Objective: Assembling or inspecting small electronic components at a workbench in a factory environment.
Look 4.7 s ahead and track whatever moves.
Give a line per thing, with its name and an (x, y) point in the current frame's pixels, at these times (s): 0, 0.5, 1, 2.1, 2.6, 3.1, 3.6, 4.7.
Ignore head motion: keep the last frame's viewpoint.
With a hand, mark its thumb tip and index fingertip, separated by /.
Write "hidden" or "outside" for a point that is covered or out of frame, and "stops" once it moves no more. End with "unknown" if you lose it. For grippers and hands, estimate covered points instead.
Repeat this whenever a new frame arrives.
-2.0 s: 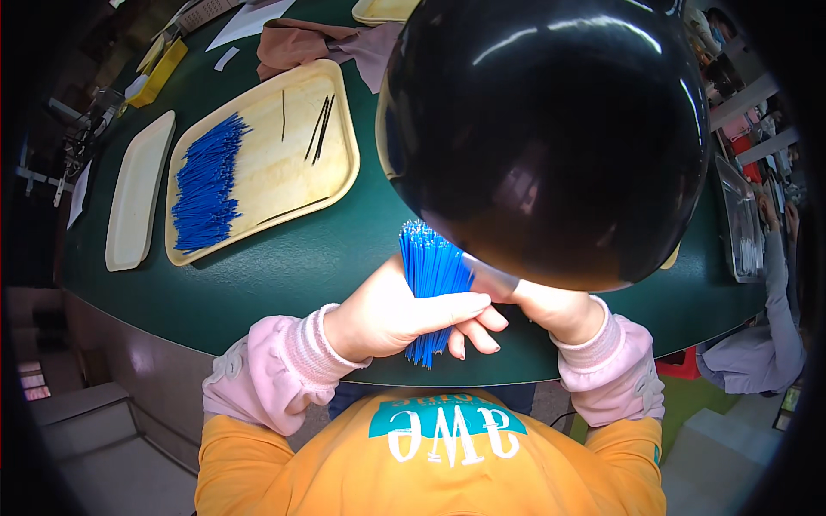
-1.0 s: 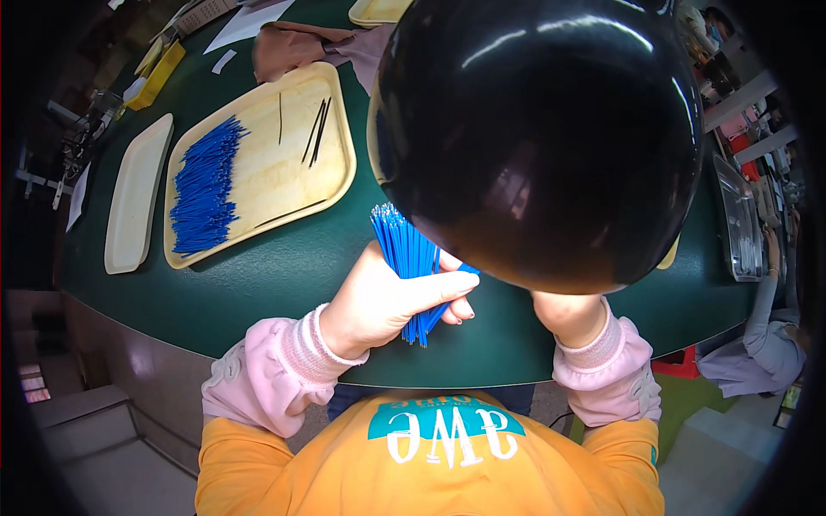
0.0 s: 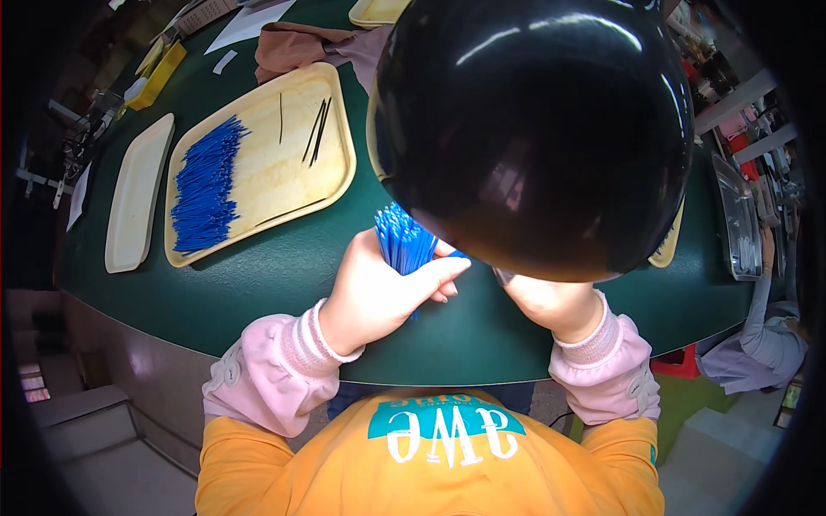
large bundle of blue wires: (408, 248) (414, 268) (414, 267) (418, 275) (420, 274) (412, 269) stops
small bunch of blue wires: hidden (518, 290) hidden (467, 310) (493, 301) (518, 291) (514, 297) (526, 287)
left hand: (458, 261)/(448, 259) (460, 283)/(461, 277) (463, 281)/(464, 278) (476, 273)/(489, 267) (471, 288)/(479, 281) (463, 283)/(461, 283) (465, 283)/(467, 273) (469, 282)/(466, 276)
right hand: (511, 251)/(505, 248) (528, 231)/(516, 222) (509, 246)/(504, 220) (490, 263)/(470, 270) (479, 267)/(477, 246) (527, 233)/(514, 227) (507, 261)/(498, 238) (537, 247)/(530, 223)

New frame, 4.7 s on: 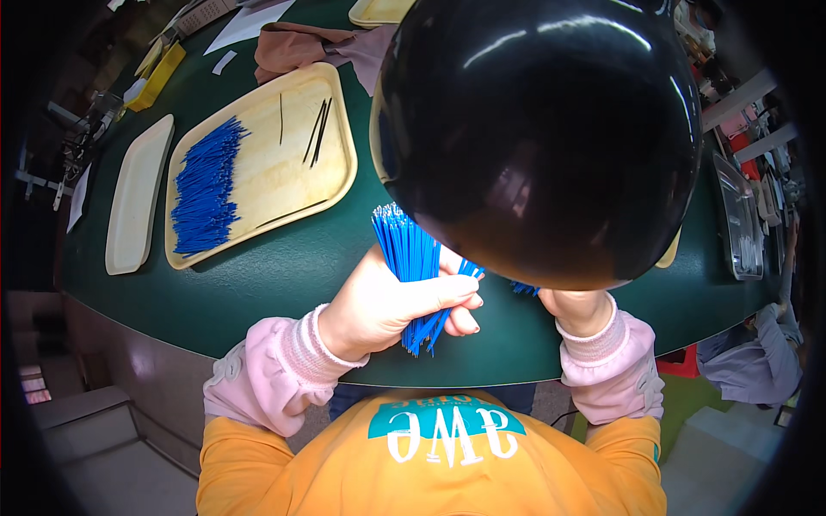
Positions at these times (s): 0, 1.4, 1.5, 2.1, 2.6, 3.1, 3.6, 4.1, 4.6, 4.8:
large bundle of blue wires: (414, 270) (409, 263) (409, 263) (409, 267) (409, 266) (389, 283) (404, 281) (423, 269) (423, 263) (404, 254)
small bunch of blue wires: (524, 289) (499, 282) (500, 283) (511, 299) (508, 298) (501, 292) (537, 219) (628, 190) (630, 196) (659, 229)
left hand: (467, 285)/(465, 278) (464, 272)/(462, 279) (464, 271)/(462, 279) (459, 270)/(463, 277) (466, 277)/(467, 280) (456, 289)/(456, 286) (462, 282)/(452, 290) (462, 283)/(459, 284) (465, 275)/(466, 278) (448, 252)/(456, 258)
right hand: (535, 249)/(528, 225) (511, 256)/(503, 259) (513, 253)/(505, 258) (502, 251)/(493, 246) (507, 247)/(494, 257) (529, 214)/(514, 202) (527, 230)/(523, 212) (627, 198)/(648, 177) (637, 214)/(655, 185) (624, 205)/(629, 164)

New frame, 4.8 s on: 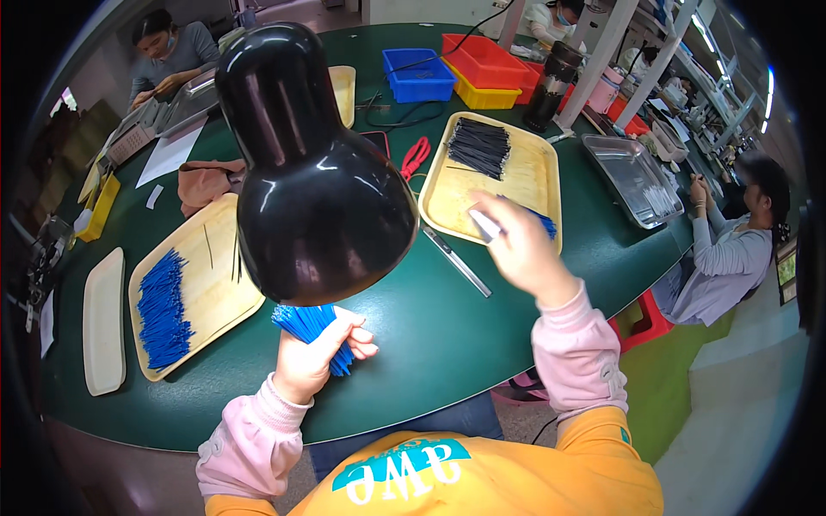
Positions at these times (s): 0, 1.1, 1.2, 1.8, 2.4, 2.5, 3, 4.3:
large bundle of blue wires: (316, 332) (317, 332) (318, 332) (331, 346) (319, 338) (320, 337) (324, 339) (313, 329)
left hand: (347, 321)/(356, 324) (361, 331)/(360, 339) (360, 330)/(357, 341) (366, 352)/(370, 341) (361, 339)/(358, 339) (362, 338)/(358, 340) (355, 336)/(359, 332) (355, 325)/(356, 328)
right hand: (487, 232)/(479, 197) (382, 315)/(370, 293) (389, 306)/(379, 289) (376, 341)/(364, 319) (402, 296)/(388, 278) (401, 302)/(391, 280) (383, 305)/(371, 300) (391, 302)/(385, 270)

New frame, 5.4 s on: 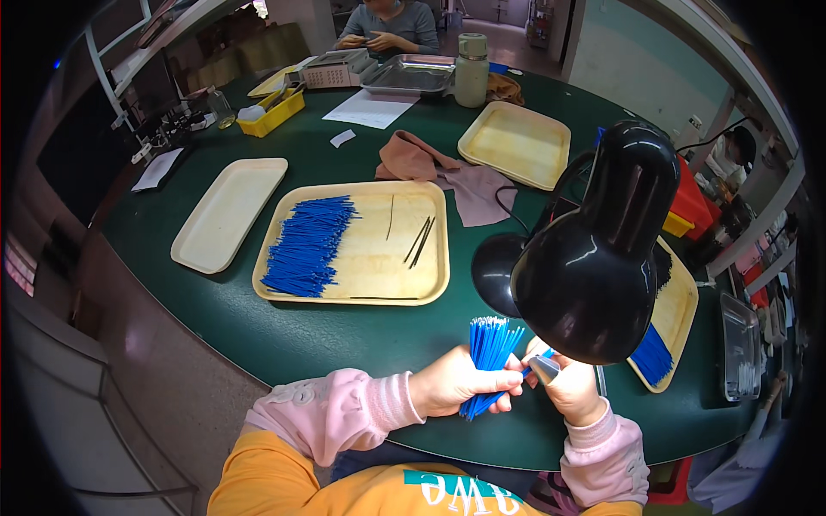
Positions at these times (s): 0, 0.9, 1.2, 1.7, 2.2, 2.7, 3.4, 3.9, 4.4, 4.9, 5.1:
large bundle of blue wires: (488, 361) (480, 358) (479, 359) (487, 372) (481, 359) (475, 352) (471, 346) (485, 362) stops
left hand: (517, 376)/(517, 373) (513, 373)/(512, 376) (512, 375)/(512, 374) (517, 389)/(523, 390) (516, 370)/(510, 381) (514, 370)/(507, 374) (511, 358)/(504, 364) (509, 374)/(512, 374) (510, 367)/(505, 370) (513, 372)/(512, 371) (515, 376)/(509, 375)
right hand: (532, 360)/(529, 356) (561, 350)/(549, 344) (550, 354)/(540, 359) (530, 368)/(527, 353) (521, 368)/(528, 344) (533, 366)/(533, 357) (546, 350)/(544, 343) (521, 367)/(516, 341) (521, 358)/(524, 339) (519, 369)/(520, 338) (558, 348)/(544, 344)

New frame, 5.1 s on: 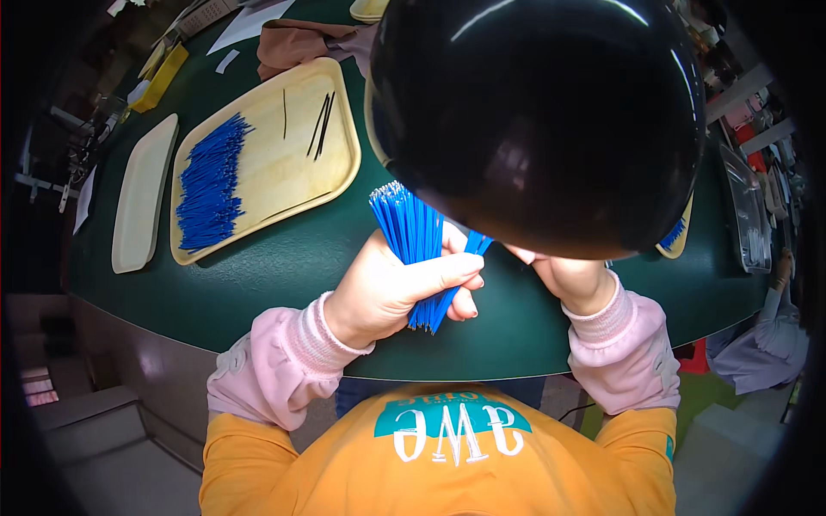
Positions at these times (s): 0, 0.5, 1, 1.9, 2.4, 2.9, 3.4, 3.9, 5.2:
large bundle of blue wires: (417, 249) (415, 250) (417, 254) (434, 265) (412, 250) (419, 256) (413, 249) (409, 245) (446, 269)
small bunch of blue wires: (513, 232) (522, 249) (521, 264) (519, 289) (518, 266) (514, 263) (510, 261) hidden hidden
left hand: (472, 266)/(465, 264) (467, 269)/(466, 261) (473, 271)/(470, 267) (485, 275)/(496, 283) (465, 255)/(464, 266) (467, 262)/(471, 263) (465, 259)/(469, 259) (466, 255)/(467, 257) (482, 264)/(482, 262)
right hand: (527, 213)/(506, 209) (517, 232)/(501, 233) (519, 234)/(508, 226) (496, 247)/(488, 237) (519, 228)/(512, 216) (489, 252)/(488, 233) (518, 230)/(504, 208) (524, 232)/(510, 236) (507, 237)/(501, 218)

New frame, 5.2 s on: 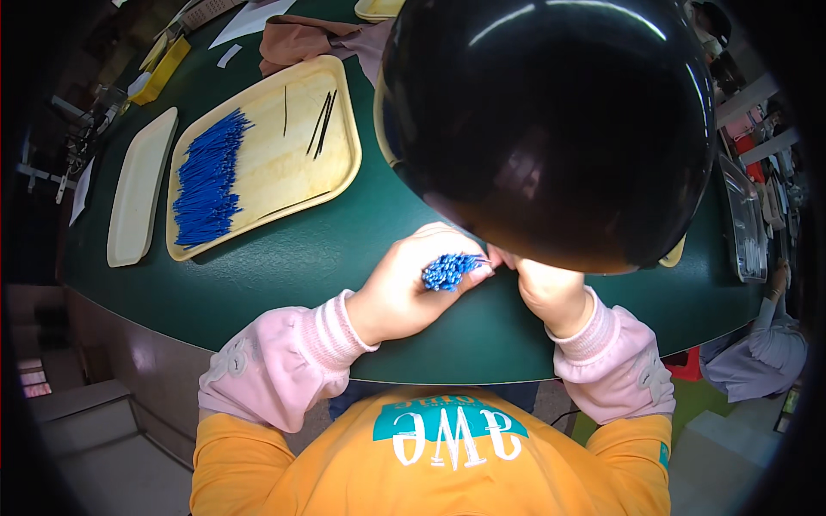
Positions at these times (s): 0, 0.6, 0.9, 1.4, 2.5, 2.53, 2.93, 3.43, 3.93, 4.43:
large bundle of blue wires: (447, 271) (418, 253) (418, 259) (422, 266) stops
small bunch of blue wires: hidden hidden (516, 275) hidden hidden hidden (520, 297) hidden hidden hidden
left hand: (482, 268)/(482, 265) (469, 264)/(465, 273) (463, 268)/(468, 275) (473, 282)/(473, 290) (481, 279)/(480, 297) (476, 273)/(472, 292) (467, 274)/(474, 286) (473, 284)/(473, 281) stops
right hand: (507, 241)/(502, 222) (520, 236)/(511, 217) (521, 246)/(514, 235) (509, 261)/(507, 235) (498, 265)/(496, 265) (505, 263)/(501, 267) (560, 237)/(524, 256) (527, 244)/(514, 267) (533, 250)/(528, 241) (545, 232)/(537, 248)

